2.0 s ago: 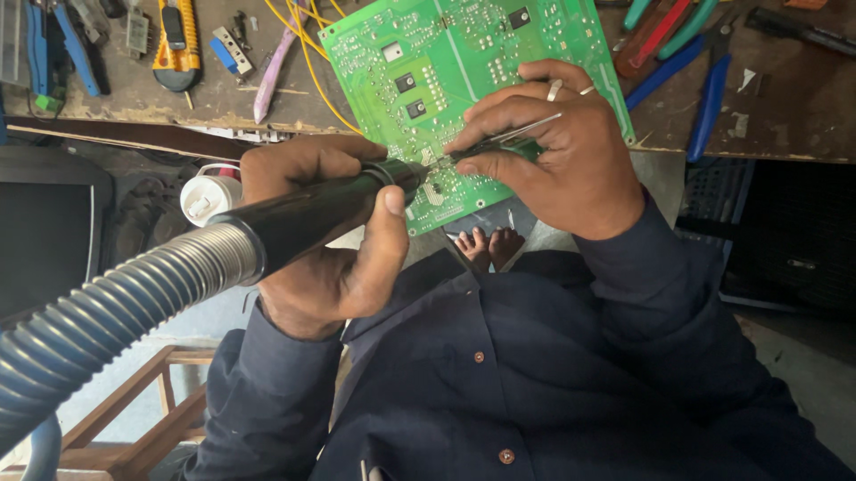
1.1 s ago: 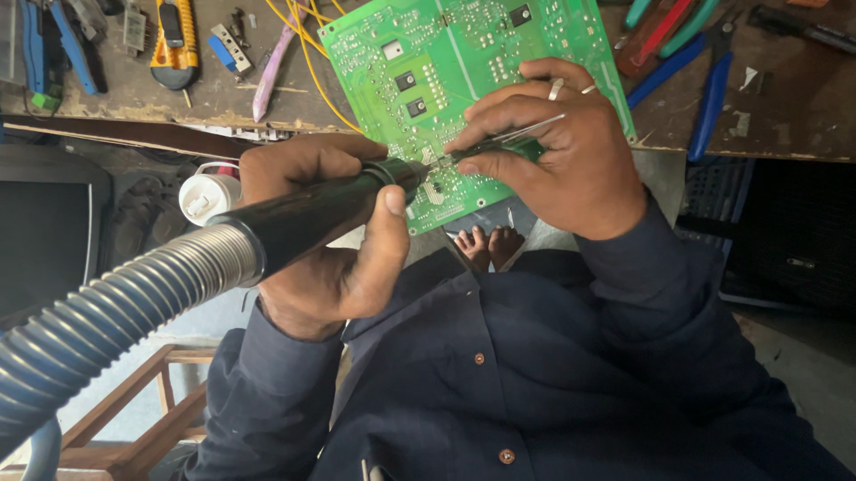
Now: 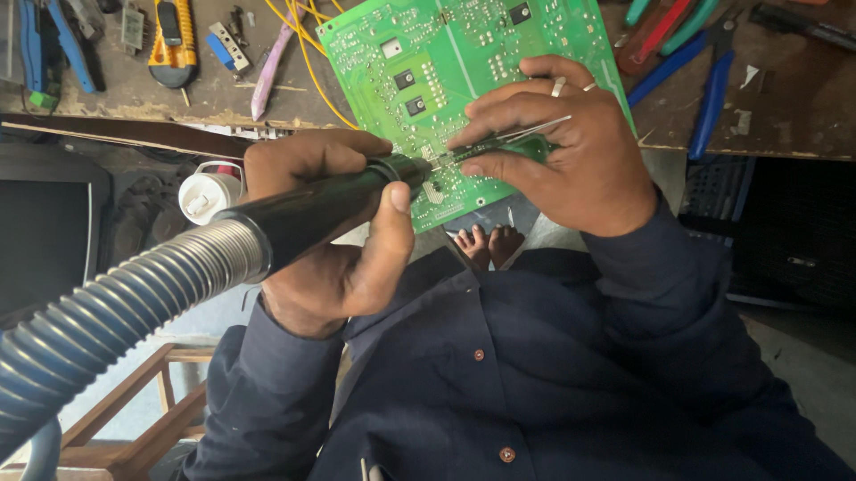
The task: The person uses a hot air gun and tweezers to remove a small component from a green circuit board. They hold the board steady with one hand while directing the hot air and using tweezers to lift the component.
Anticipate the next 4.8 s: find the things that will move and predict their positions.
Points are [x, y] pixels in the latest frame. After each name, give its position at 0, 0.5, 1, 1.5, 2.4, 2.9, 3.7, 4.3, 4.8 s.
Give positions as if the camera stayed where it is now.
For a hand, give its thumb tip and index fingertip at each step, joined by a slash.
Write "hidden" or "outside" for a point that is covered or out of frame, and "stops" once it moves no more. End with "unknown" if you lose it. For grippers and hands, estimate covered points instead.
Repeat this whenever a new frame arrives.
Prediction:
black hot air gun with ribbed hose: [321, 211] [320, 212] [309, 216] [304, 219] [306, 218] [306, 218] [307, 221] [316, 216] [315, 217]
left hand: [402, 192]/[360, 167] [402, 191]/[357, 165] [387, 196]/[326, 171] [382, 194]/[324, 173] [386, 195]/[324, 167] [387, 195]/[328, 172] [390, 197]/[327, 174] [394, 195]/[338, 168] [395, 194]/[337, 167]

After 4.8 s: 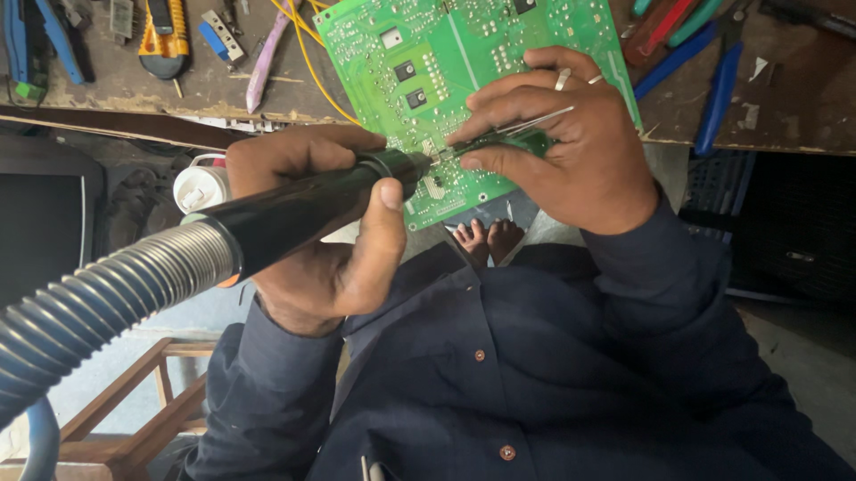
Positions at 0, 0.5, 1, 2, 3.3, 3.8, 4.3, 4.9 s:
black hot air gun with ribbed hose: [309, 210] [310, 210] [311, 209] [298, 218] [258, 228] [259, 233] [247, 238] [250, 241]
metal tweezers: [503, 131] [503, 130] [504, 130] [509, 130] [530, 110] [544, 107] [610, 87] [736, 62]
tiny black chip: hidden hidden hidden [434, 157] [446, 135] [449, 136] [488, 118] [593, 73]
left hand: [391, 187]/[331, 158] [393, 187]/[331, 162] [390, 187]/[331, 156] [381, 190]/[314, 169] [346, 188]/[274, 178] [353, 192]/[281, 183] [344, 197]/[271, 190] [340, 204]/[267, 199]
right hand: [465, 168]/[467, 141] [466, 166]/[468, 143] [467, 166]/[468, 142] [471, 168]/[471, 141] [491, 134]/[493, 109] [498, 130]/[506, 104] [550, 111]/[565, 91] [674, 90]/[695, 69]

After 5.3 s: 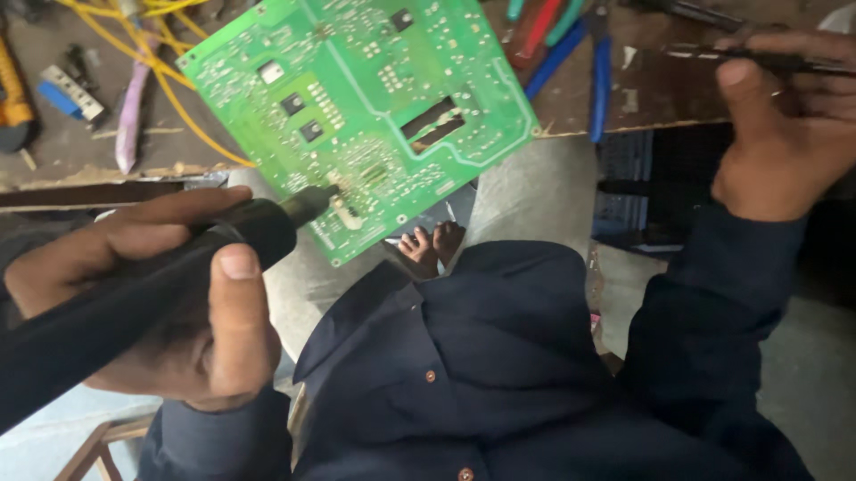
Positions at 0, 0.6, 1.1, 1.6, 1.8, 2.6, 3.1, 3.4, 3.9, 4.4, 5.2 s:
black hot air gun with ribbed hose: [140, 297] [130, 307] [154, 310] [154, 311] [156, 309] [152, 310] [165, 314] [159, 323] [158, 314] [169, 314] [173, 314]
metal tweezers: [782, 61] [743, 72] [727, 73] [750, 77] [751, 75] [767, 60] [578, 162] [467, 168] [443, 180] [430, 183] [426, 184]
tiny black chip: [669, 51] [659, 62] [636, 51] [642, 57] [643, 56] [635, 53] stops
left hand: [231, 239]/[140, 246] [233, 253]/[145, 257] [256, 255]/[169, 255] [245, 252]/[152, 247] [246, 249]/[151, 245] [250, 251]/[151, 250] [260, 252]/[174, 254] [258, 256]/[169, 259] [261, 251]/[172, 254] [267, 252]/[181, 253] [273, 252]/[184, 254]
right hand: [715, 75]/[759, 52] [705, 107]/[730, 74] [683, 101]/[718, 67] [695, 93]/[729, 70] [698, 89]/[730, 66] [716, 90]/[772, 70] [518, 167]/[542, 136] [424, 190]/[433, 154] [414, 209]/[413, 180] [404, 213]/[400, 184] [400, 210]/[396, 181]

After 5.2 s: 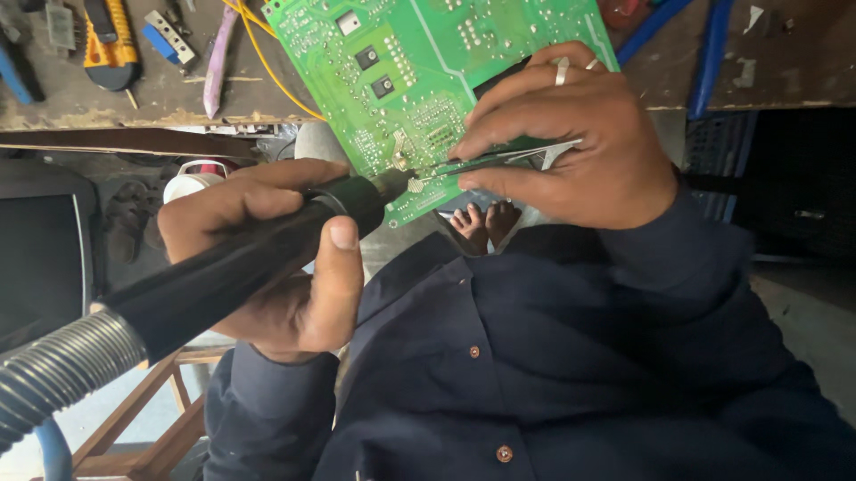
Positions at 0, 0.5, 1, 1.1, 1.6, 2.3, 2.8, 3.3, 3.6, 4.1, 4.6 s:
left hand: [345, 212]/[265, 206] [350, 209]/[270, 199] [350, 212]/[269, 188] [350, 213]/[271, 192] [352, 213]/[273, 197] [352, 214]/[271, 195] [353, 216]/[273, 198] [352, 218]/[274, 205] [352, 219]/[273, 206] [355, 222]/[275, 204] [356, 226]/[275, 205]

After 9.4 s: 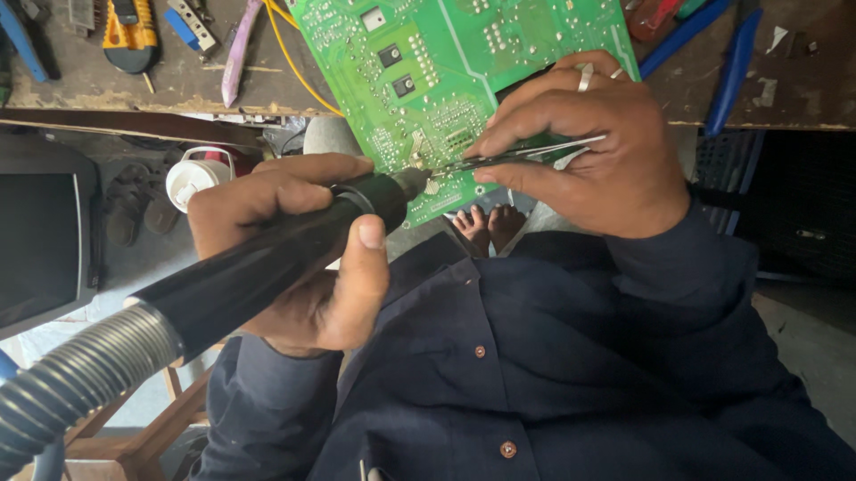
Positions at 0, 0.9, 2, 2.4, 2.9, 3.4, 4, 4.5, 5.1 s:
black hot air gun with ribbed hose: [276, 261] [274, 262] [272, 266] [274, 265] [273, 267] [269, 269] [267, 268] [264, 271] [240, 287]
metal tweezers: [519, 154] [520, 154] [536, 144] [531, 148] [528, 150] [523, 154] [539, 145] [533, 149] [527, 145]
left hand: [375, 215]/[294, 197] [375, 218]/[293, 198] [373, 219]/[289, 201] [377, 220]/[292, 201] [376, 221]/[292, 203] [374, 225]/[286, 205] [376, 223]/[286, 204] [374, 224]/[284, 210] [358, 237]/[263, 220]
right hand: [482, 181]/[491, 157] [484, 182]/[493, 156] [494, 164]/[507, 136] [489, 171]/[504, 142] [491, 175]/[502, 148] [487, 178]/[493, 152] [493, 168]/[506, 142] [493, 171]/[504, 144] [490, 162]/[506, 143]

